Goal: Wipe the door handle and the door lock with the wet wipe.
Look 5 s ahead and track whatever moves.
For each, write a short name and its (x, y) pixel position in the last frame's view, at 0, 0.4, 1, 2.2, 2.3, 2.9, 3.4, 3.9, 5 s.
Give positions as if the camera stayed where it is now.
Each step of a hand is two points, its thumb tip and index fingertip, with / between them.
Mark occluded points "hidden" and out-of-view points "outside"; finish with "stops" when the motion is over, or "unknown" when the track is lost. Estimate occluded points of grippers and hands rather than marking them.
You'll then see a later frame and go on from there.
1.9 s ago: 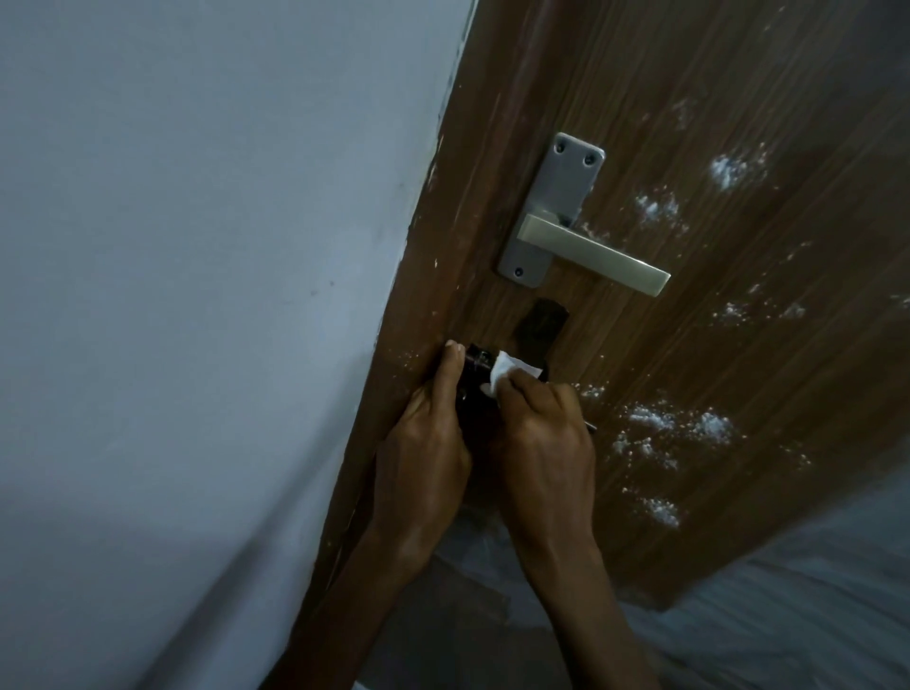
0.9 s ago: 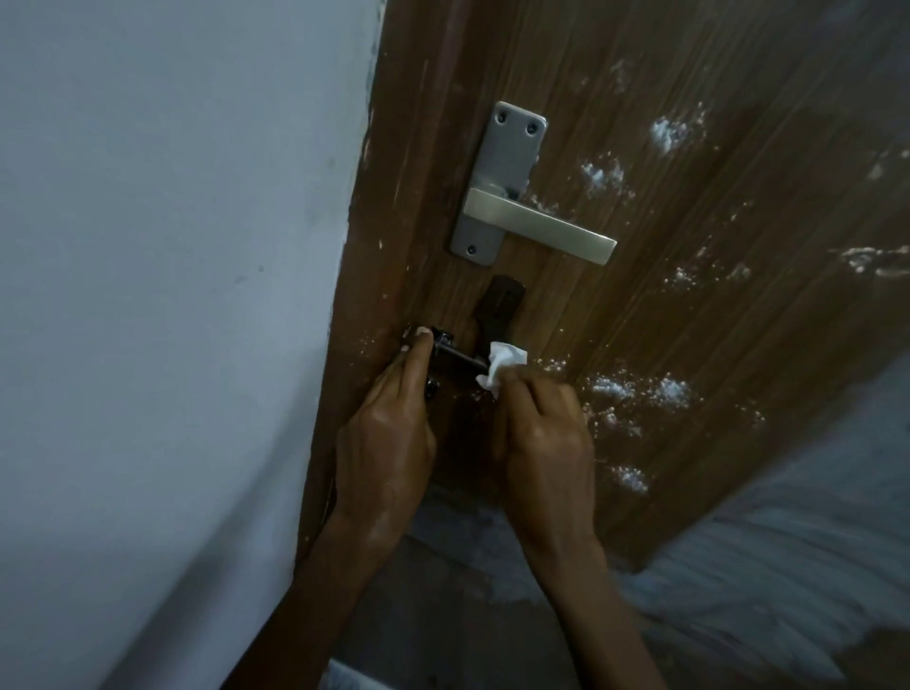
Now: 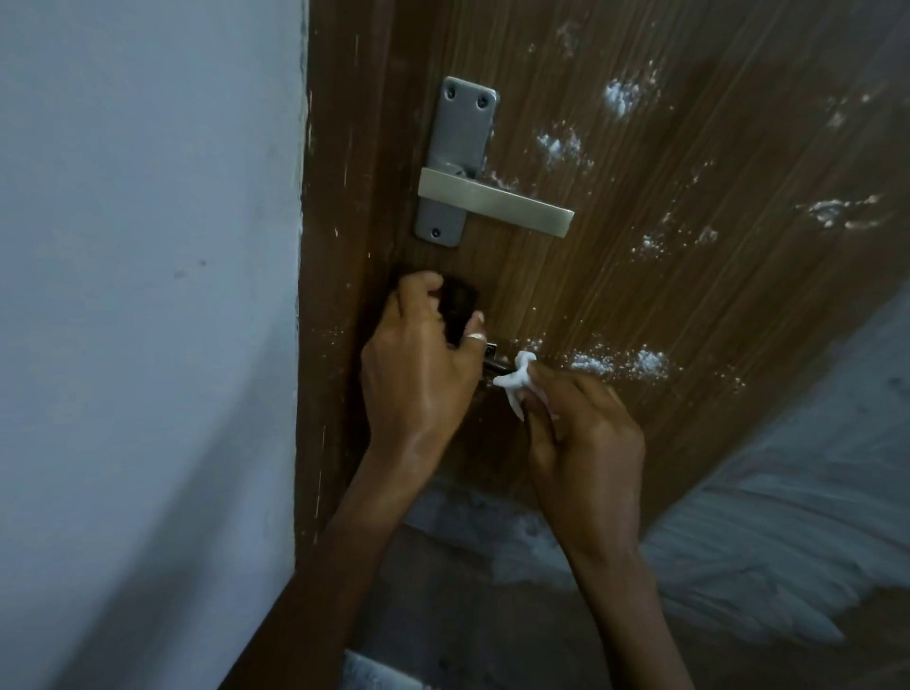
white wet wipe: (519, 378) (485, 370) (466, 335) (393, 313) (405, 316) (523, 340) (492, 351) (451, 402) (453, 367)
dark sliding door bolt with hasp: (488, 360) (438, 354) (459, 362) (388, 348) (387, 347) (450, 355) (453, 353) (423, 345) (446, 338)
left hand: (478, 314)/(436, 276) (445, 400)/(421, 378) (451, 388)/(440, 339) (437, 407)/(438, 379) (436, 406)/(439, 376) (473, 417)/(432, 366) (444, 399)/(424, 378) (412, 388)/(397, 364) (435, 305)/(434, 269)
right hand: (533, 397)/(533, 362) (496, 383)/(492, 356) (485, 360)/(474, 343) (394, 307)/(398, 315) (412, 323)/(415, 325) (529, 330)/(518, 315) (493, 358)/(487, 342) (467, 427)/(460, 395) (456, 393)/(459, 374)

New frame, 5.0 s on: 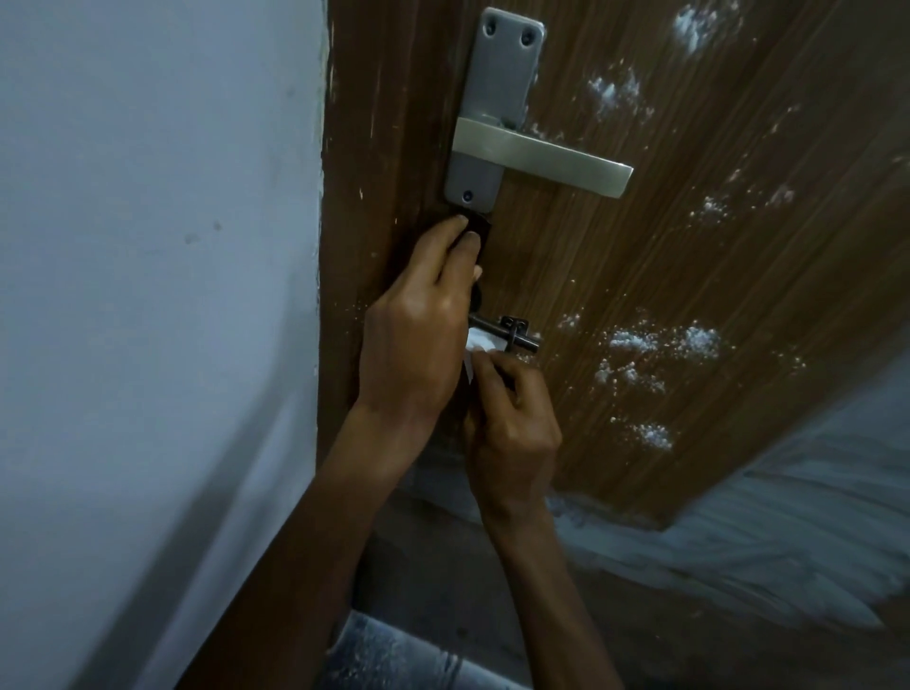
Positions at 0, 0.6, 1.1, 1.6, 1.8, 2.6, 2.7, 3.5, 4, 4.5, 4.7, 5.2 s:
white wet wipe: (482, 344) (470, 345) (447, 358) (443, 356) (449, 366) (453, 349) (454, 361) (494, 326) (460, 317) (460, 345) (480, 341) (503, 353)
left hand: (466, 277)/(465, 237) (443, 342)/(444, 300) (398, 411)/(395, 381) (395, 410)/(394, 378) (395, 408)/(391, 379) (417, 400)/(417, 370) (430, 400)/(427, 368) (417, 398)/(414, 367) (414, 401)/(411, 369) (438, 390)/(441, 352) (467, 382)/(476, 340) (470, 368)/(484, 339)
right hand: (485, 372)/(489, 351) (449, 374)/(458, 345) (447, 380)/(452, 363) (442, 390)/(441, 362) (452, 388)/(454, 367) (453, 387)/(458, 350) (441, 394)/(452, 361) (495, 357)/(491, 321) (459, 359)/(460, 325) (454, 398)/(465, 356) (482, 402)/(485, 352) (534, 494)/(531, 457)

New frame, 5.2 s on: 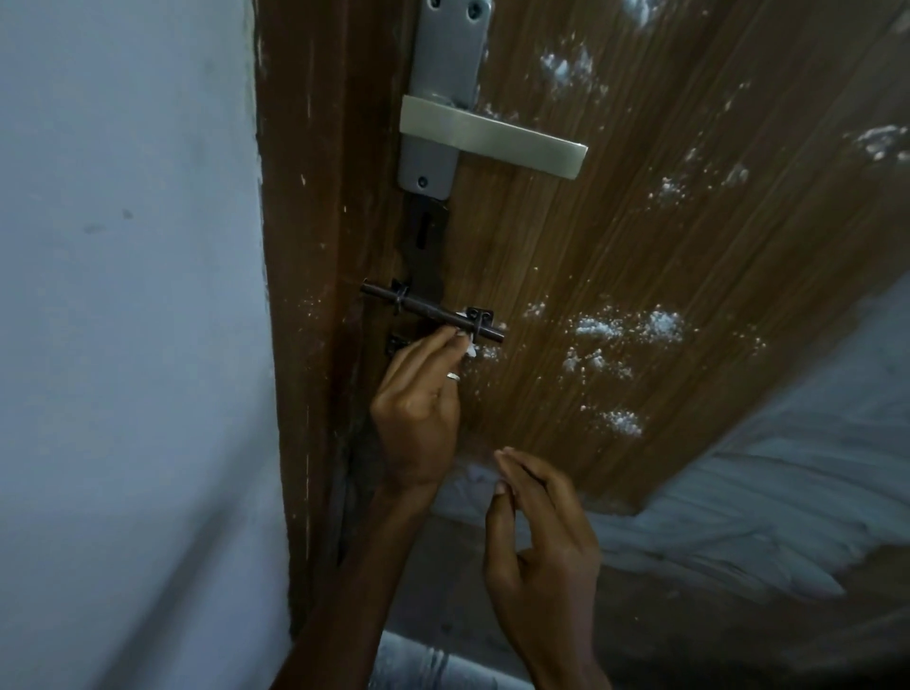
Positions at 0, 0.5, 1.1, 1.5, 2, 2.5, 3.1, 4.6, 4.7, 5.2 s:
white wet wipe: (469, 346) (451, 323) (437, 326) (443, 317) (436, 327) (420, 332) (436, 351) (439, 381) (451, 386) (444, 329)
left hand: (437, 362)/(450, 332) (448, 342)/(410, 323) (431, 348)/(399, 324) (387, 342)/(431, 334) (436, 353)/(438, 326) (413, 352)/(403, 341) (429, 374)/(423, 355) (419, 303)/(381, 273) (414, 325)/(375, 299) (430, 389)/(407, 354)
right hand: (505, 488)/(501, 451) (493, 376)/(490, 338) (455, 309)/(448, 288) (454, 310)/(450, 274) (451, 311)/(454, 306) (452, 396)/(452, 375) (465, 428)/(462, 413) (423, 416)/(429, 386) (448, 415)/(453, 387) (455, 352)/(453, 327)

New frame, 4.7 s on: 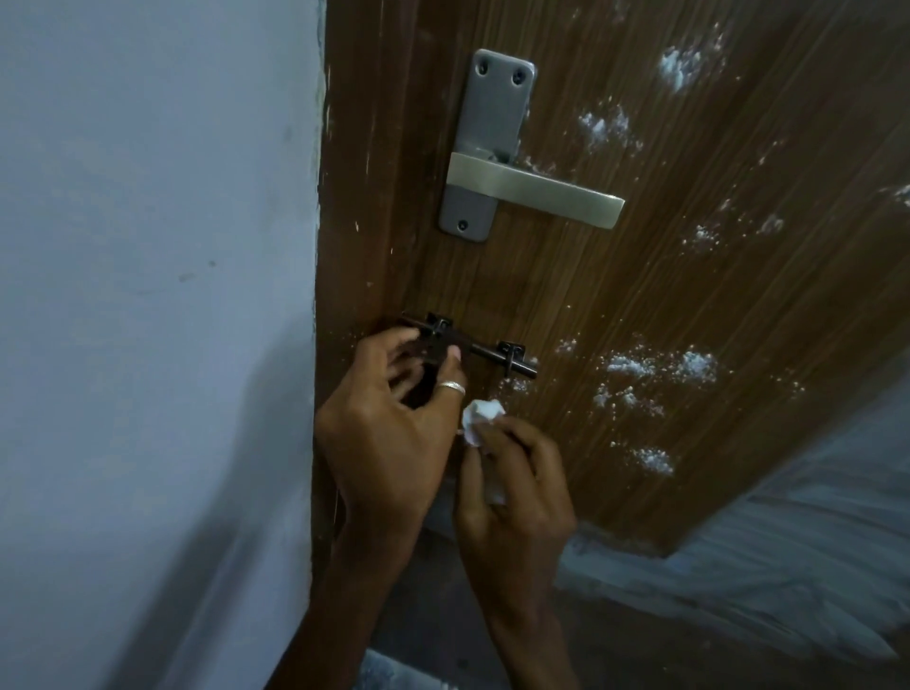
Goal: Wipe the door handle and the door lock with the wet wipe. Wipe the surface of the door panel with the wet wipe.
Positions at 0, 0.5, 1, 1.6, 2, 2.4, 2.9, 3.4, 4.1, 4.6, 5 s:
white wet wipe: (482, 418) (478, 363) (460, 317) (453, 347) (459, 342) (469, 328) (536, 152) (507, 67) (559, 93) (532, 150) (544, 190)
dark sliding door bolt with hasp: (449, 341) (458, 346) (441, 337) (435, 344) (441, 339) (450, 341) (486, 362) stops
left hand: (449, 359)/(414, 333) (461, 420)/(439, 384) (465, 436)/(448, 398) (466, 442)/(447, 406) (463, 431)/(444, 400) (459, 433)/(441, 393) (481, 202)/(460, 140) (484, 170)/(491, 143) (483, 183)/(486, 142) (476, 181)/(477, 135) (485, 190)/(481, 151)
right hand: (479, 447)/(485, 420) (488, 385)/(487, 361) (463, 357)/(459, 312) (461, 385)/(448, 355) (477, 382)/(463, 357) (490, 365)/(476, 349) (535, 204)/(550, 158) (542, 93)/(531, 75) (580, 196)/(547, 90) (543, 234)/(539, 123) (534, 297)/(516, 219)

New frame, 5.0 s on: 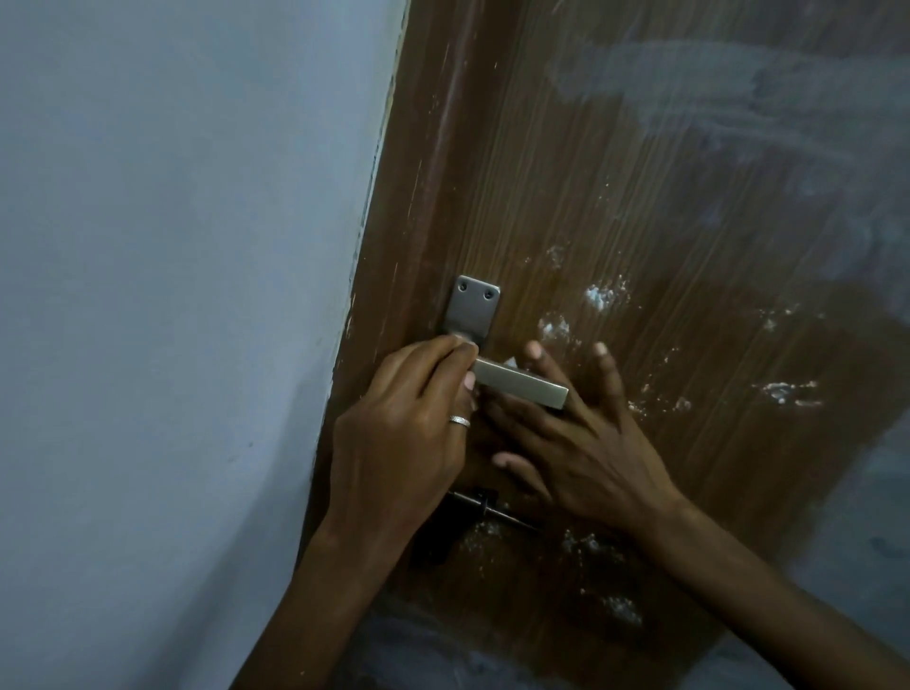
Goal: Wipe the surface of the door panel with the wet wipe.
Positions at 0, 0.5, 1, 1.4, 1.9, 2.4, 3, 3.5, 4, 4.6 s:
white wet wipe: (510, 364) (484, 407) (554, 367) (564, 361) (563, 266) (556, 242) (515, 217) (619, 254) (684, 275) (774, 311)
left hand: (463, 377)/(461, 345) (464, 375)/(459, 343) (464, 375)/(459, 342) (468, 374)/(461, 342) (469, 368)/(461, 345) (478, 350)/(465, 348) (477, 353)/(462, 352) (477, 351)/(462, 356) (495, 344)/(475, 352) (537, 348)/(520, 382)
right hand: (505, 450)/(488, 385) (509, 461)/(497, 398) (544, 435)/(546, 364) (560, 426)/(562, 355) (559, 326)/(562, 247) (556, 272)/(560, 249) (522, 258)/(523, 239) (612, 295)/(611, 267) (678, 306)/(668, 283) (758, 350)/(758, 316)

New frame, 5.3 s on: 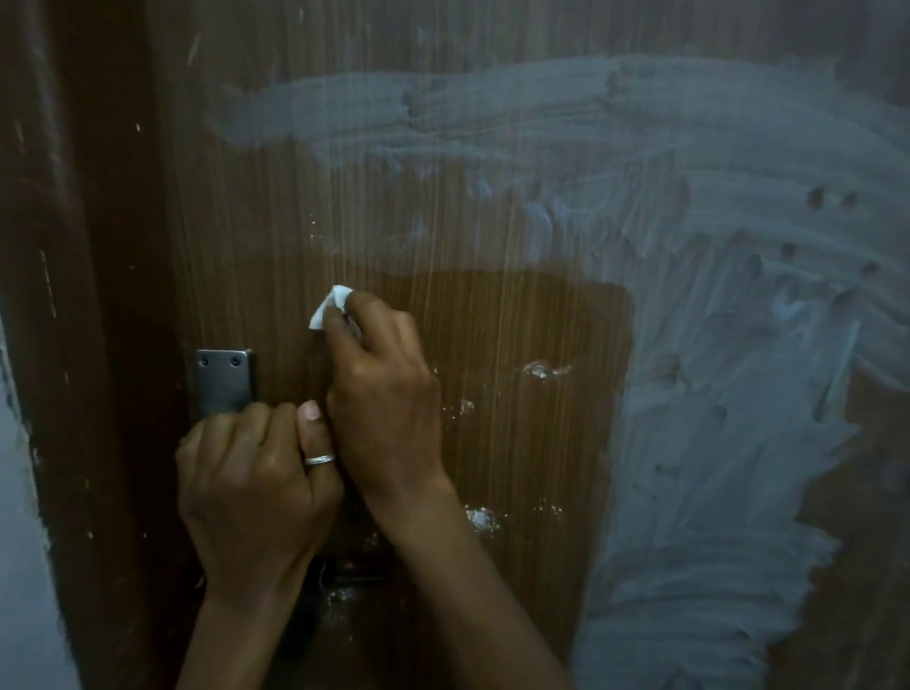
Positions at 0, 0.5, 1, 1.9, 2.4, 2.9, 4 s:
white wet wipe: (331, 306) (365, 335) (460, 342) (483, 367) (377, 390) (303, 293) (442, 419)
left hand: (291, 403)/(286, 442) (326, 379)/(317, 391) (428, 356)/(430, 304) (351, 387)/(360, 344) (341, 431)/(340, 401) (316, 458)/(306, 422) (433, 524)/(448, 468)
right hand: (350, 339)/(339, 312) (376, 373)/(371, 338) (465, 377)/(462, 344) (496, 407)/(488, 371) (396, 431)/(381, 403) (329, 333)/(312, 299) (450, 454)/(443, 425)

